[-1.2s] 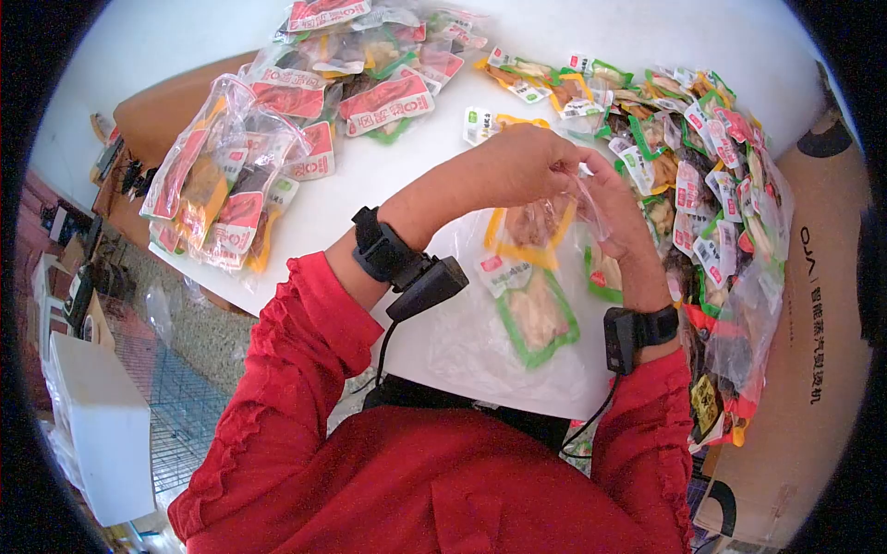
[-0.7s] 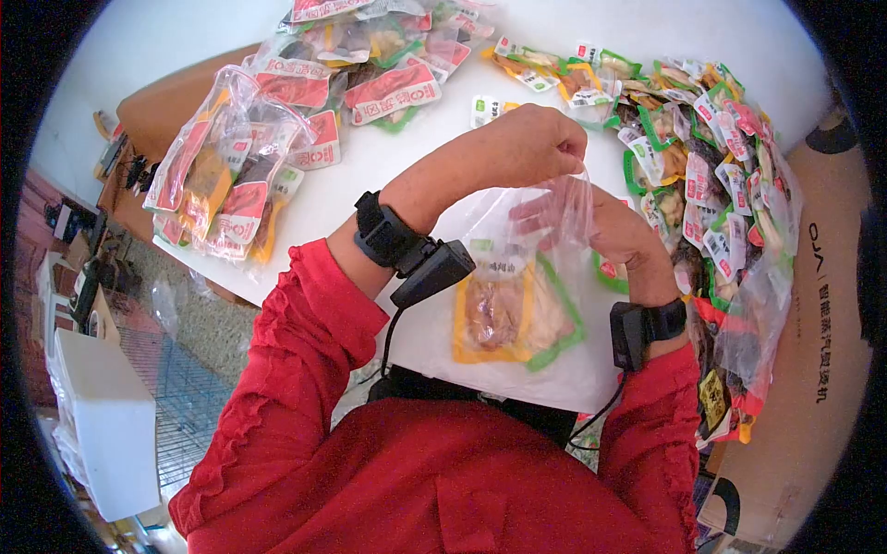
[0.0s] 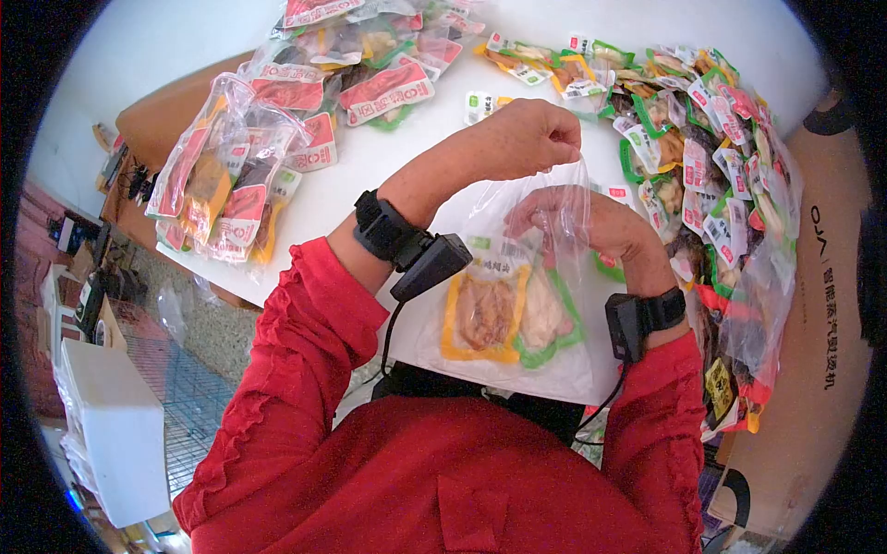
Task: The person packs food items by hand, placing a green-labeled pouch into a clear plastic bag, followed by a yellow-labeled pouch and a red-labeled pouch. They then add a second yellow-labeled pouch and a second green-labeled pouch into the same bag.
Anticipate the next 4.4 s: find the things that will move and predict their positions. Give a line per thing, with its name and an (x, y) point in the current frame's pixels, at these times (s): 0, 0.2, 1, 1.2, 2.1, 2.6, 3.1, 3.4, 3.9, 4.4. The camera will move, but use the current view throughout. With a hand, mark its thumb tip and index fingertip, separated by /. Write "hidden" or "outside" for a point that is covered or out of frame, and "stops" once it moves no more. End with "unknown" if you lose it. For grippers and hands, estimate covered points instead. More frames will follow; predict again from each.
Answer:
left hand: (576, 156)/(564, 157) (572, 160)/(559, 161) (555, 174)/(547, 173) (554, 173)/(547, 173) (553, 176)/(548, 178) (555, 175)/(548, 177) (554, 175)/(549, 176) (554, 173)/(547, 177) (556, 172)/(548, 176) (555, 174)/(560, 184)
right hand: (538, 228)/(515, 226) (552, 193)/(535, 197) (557, 174)/(552, 180) (556, 173)/(552, 179) (555, 174)/(552, 179) (557, 177)/(553, 177) (557, 177)/(553, 178) (559, 176)/(555, 178) (557, 175)/(553, 177) (649, 134)/(636, 124)

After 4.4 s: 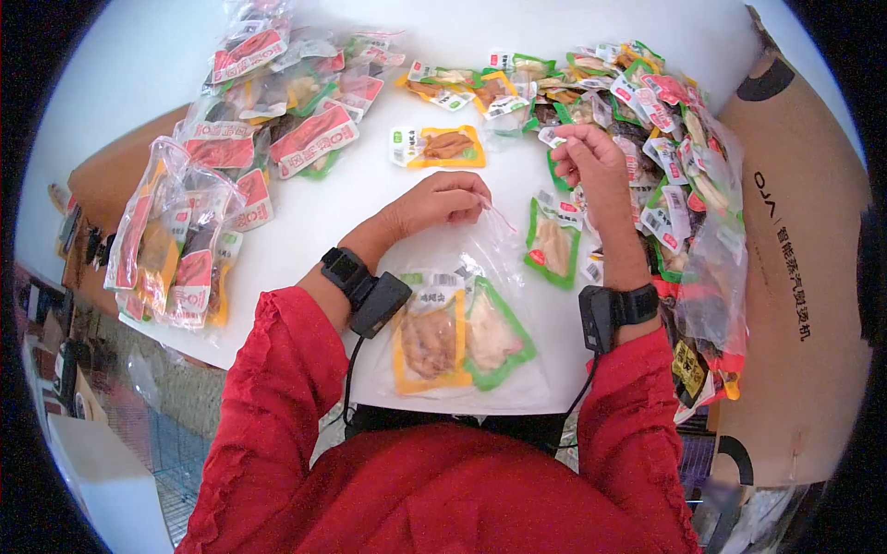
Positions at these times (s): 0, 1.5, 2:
left hand: (481, 200)/(488, 209) (482, 197)/(484, 206) (505, 183)/(514, 193)
right hand: (571, 143)/(556, 135) (591, 192)/(596, 188) (583, 146)/(583, 154)

